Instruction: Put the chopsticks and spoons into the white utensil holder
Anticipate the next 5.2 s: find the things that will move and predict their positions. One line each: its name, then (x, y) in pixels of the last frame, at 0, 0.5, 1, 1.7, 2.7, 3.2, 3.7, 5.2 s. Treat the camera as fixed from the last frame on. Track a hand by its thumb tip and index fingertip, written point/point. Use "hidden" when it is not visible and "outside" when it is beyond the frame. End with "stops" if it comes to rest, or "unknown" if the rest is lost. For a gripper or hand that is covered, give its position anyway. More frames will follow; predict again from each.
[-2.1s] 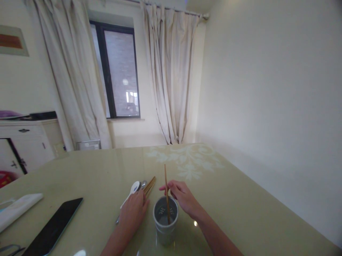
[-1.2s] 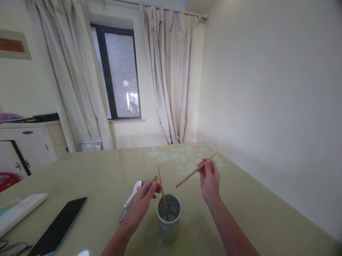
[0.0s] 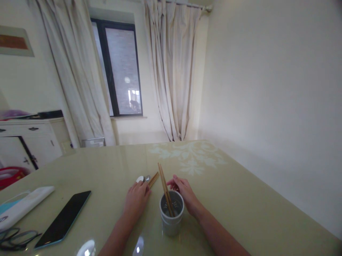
wooden chopstick: hidden (152, 191) (156, 189) (164, 189) (173, 184) (173, 187) hidden hidden
left hand: (147, 190)/(148, 192) (150, 192)/(150, 195) (154, 191)/(155, 193) (164, 189)/(165, 191) (169, 187)/(171, 188) (163, 182)/(167, 187) (146, 191)/(146, 193) (150, 188)/(150, 191)
right hand: (173, 174)/(167, 185) (170, 177)/(167, 187) (170, 178)/(168, 188) (168, 180)/(168, 187) (171, 177)/(170, 181) (173, 176)/(171, 186) (176, 172)/(172, 185) (178, 171)/(174, 181)

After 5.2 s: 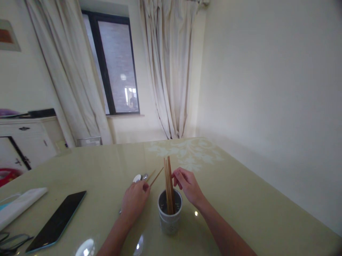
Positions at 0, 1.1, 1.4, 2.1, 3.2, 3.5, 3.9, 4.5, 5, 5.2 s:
white ceramic spoon: (137, 179) (137, 179) (137, 179) (137, 179) (133, 171) (161, 186) (175, 177) (173, 198) (171, 203) (171, 203)
metal spoon: (144, 176) (144, 176) (144, 176) (144, 176) (144, 176) (144, 176) (144, 176) (138, 183) (134, 176) (146, 176)
wooden chopstick: (150, 186) (179, 176) (174, 182) hidden hidden hidden hidden hidden hidden hidden
wooden chopstick: (148, 179) (146, 186) (151, 181) (176, 170) hidden hidden hidden hidden hidden hidden
left hand: (148, 186)/(148, 189) (142, 187)/(142, 191) (149, 182)/(149, 185) (154, 178)/(156, 182) (131, 173)/(133, 173) (153, 189)/(158, 182) (141, 176)/(143, 174) (138, 184)/(137, 187) (135, 176)/(136, 177) (143, 180)/(146, 176)
right hand: (175, 169)/(171, 179) (180, 166)/(177, 169) (173, 172)/(174, 178) (180, 165)/(178, 169) (178, 168)/(178, 174) (167, 188)/(165, 180) (185, 170)/(181, 168) (171, 188)/(172, 189) (173, 182)/(175, 188) (174, 181)/(173, 185)

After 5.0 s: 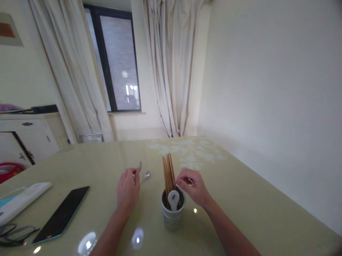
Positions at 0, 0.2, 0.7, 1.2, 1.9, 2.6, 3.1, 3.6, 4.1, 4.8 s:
white utensil holder: (173, 210) (173, 210) (173, 210) (173, 210) (173, 210) (173, 210) (173, 210) (173, 210) (176, 204) (190, 181)
white ceramic spoon: (174, 200) (174, 200) (174, 200) (174, 200) (174, 200) (174, 200) (174, 200) (174, 200) (176, 195) (190, 173)
metal spoon: (136, 173) (148, 173) (181, 172) (178, 180) (165, 187) (165, 187) (166, 188) (164, 187) (167, 180) (184, 163)
slim metal spoon: (143, 180) (143, 180) (143, 180) (144, 181) (145, 167) (181, 176) (183, 177) (175, 176) (179, 173) (194, 159)
bundle of wooden chopsticks: (169, 178) (169, 178) (169, 178) (169, 178) (169, 178) (169, 178) (169, 178) (169, 178) (176, 175) (191, 157)
left hand: (137, 173)/(138, 174) (145, 177)/(148, 173) (145, 175)/(148, 173) (138, 184)/(138, 187) (143, 172)/(144, 169) (157, 188)/(164, 180) (162, 183)/(165, 180) (158, 189)/(159, 178) (178, 215)/(174, 190) (174, 203)/(171, 195)
right hand: (175, 179)/(177, 186) (176, 179)/(175, 182) (191, 166)/(188, 167) (185, 169)/(180, 172) (171, 178)/(170, 174) (188, 170)/(181, 173) (184, 168)/(181, 172) (187, 178)/(176, 177) (168, 208)/(174, 186) (184, 181)/(190, 171)

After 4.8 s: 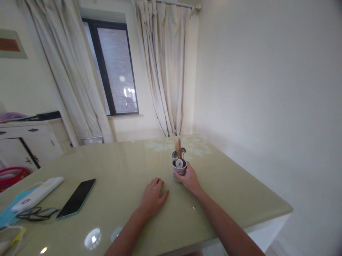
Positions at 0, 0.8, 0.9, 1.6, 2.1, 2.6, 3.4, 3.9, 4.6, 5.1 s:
white utensil holder: (180, 171) (202, 160) (202, 160) (200, 159) (200, 159) (200, 159) (201, 160) (181, 165) (160, 173) (161, 180)
white ceramic spoon: (179, 164) (202, 154) (202, 154) (201, 152) (201, 152) (201, 152) (202, 154) (182, 159) (157, 172) (159, 172)
metal spoon: (175, 156) (200, 147) (199, 147) (198, 146) (198, 146) (198, 146) (199, 147) (178, 152) (152, 165) (154, 163)
slim metal spoon: (183, 153) (208, 146) (208, 146) (207, 146) (207, 146) (207, 146) (208, 146) (185, 149) (157, 153) (161, 148)
bundle of wooden chopsticks: (178, 150) (205, 143) (205, 143) (204, 142) (204, 142) (204, 142) (205, 144) (183, 148) (156, 159) (160, 160)
left hand: (166, 189)/(165, 184) (165, 179)/(165, 185) (165, 178)/(164, 185) (165, 197)/(166, 194) (165, 195)/(168, 192) (168, 192)/(172, 190) (165, 179)/(161, 187) (165, 175)/(163, 179) (152, 171)/(158, 170) (151, 172)/(157, 174)
right hand: (175, 171)/(180, 163) (197, 158)/(205, 155) (198, 157)/(209, 153) (149, 204)/(149, 190) (151, 202)/(151, 187) (153, 197)/(156, 186) (197, 159)/(210, 156) (178, 169)/(185, 162) (156, 189)/(162, 173) (167, 159)/(166, 155)

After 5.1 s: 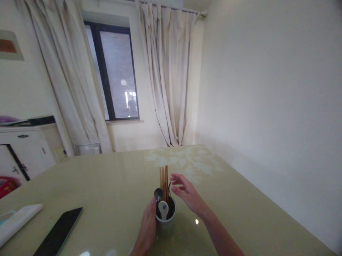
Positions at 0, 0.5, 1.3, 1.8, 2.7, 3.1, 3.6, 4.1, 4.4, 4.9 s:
bundle of wooden chopsticks: (165, 186) (165, 186) (165, 187) (165, 185) (173, 185) (174, 188) (157, 177) (153, 174) (153, 173) (137, 184)
left hand: (152, 200)/(159, 197) (148, 189)/(160, 188) (168, 180)/(169, 184) (169, 178)/(171, 179) (177, 194)/(183, 187) (178, 179)/(182, 177) (150, 157)/(149, 157) (145, 156)/(145, 155) (156, 158)/(158, 159) (138, 169)/(138, 168)
right hand: (172, 185)/(171, 177) (167, 184)/(171, 181) (164, 175)/(166, 180) (162, 173)/(163, 174) (171, 191)/(174, 184) (168, 170)/(166, 169) (160, 189)/(160, 190) (154, 188)/(157, 190) (155, 184)/(159, 191) (163, 176)/(161, 174)

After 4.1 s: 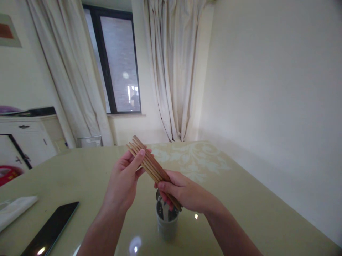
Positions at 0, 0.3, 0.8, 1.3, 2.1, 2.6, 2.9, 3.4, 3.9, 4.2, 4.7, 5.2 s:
metal spoon: (159, 198) (159, 198) (159, 198) (159, 198) (159, 198) (159, 198) (159, 198) (161, 195) (164, 193) (173, 182) (150, 169) (132, 182)
bundle of wooden chopsticks: (155, 171) (156, 171) (136, 180) (145, 195) (147, 197) stops
left hand: (146, 150)/(146, 149) (158, 152)/(161, 154) (138, 164)/(139, 163) (156, 179)/(151, 177) (153, 182)/(154, 172) (153, 181)/(151, 172) (150, 187)/(151, 178) (155, 219)/(159, 199) (156, 223)/(160, 203) (146, 188)/(150, 180) (153, 171)/(151, 177) (131, 184)/(132, 188)
right hand: (156, 186)/(159, 189) (156, 182)/(161, 190) (166, 173)/(163, 171) (165, 175)/(161, 173) (163, 171)/(161, 175) (162, 172)/(161, 177) (160, 178)/(158, 181) (161, 189)/(159, 189) (167, 179)/(165, 183) (181, 161)/(179, 164) (174, 163)/(176, 154) (176, 180)/(175, 185)

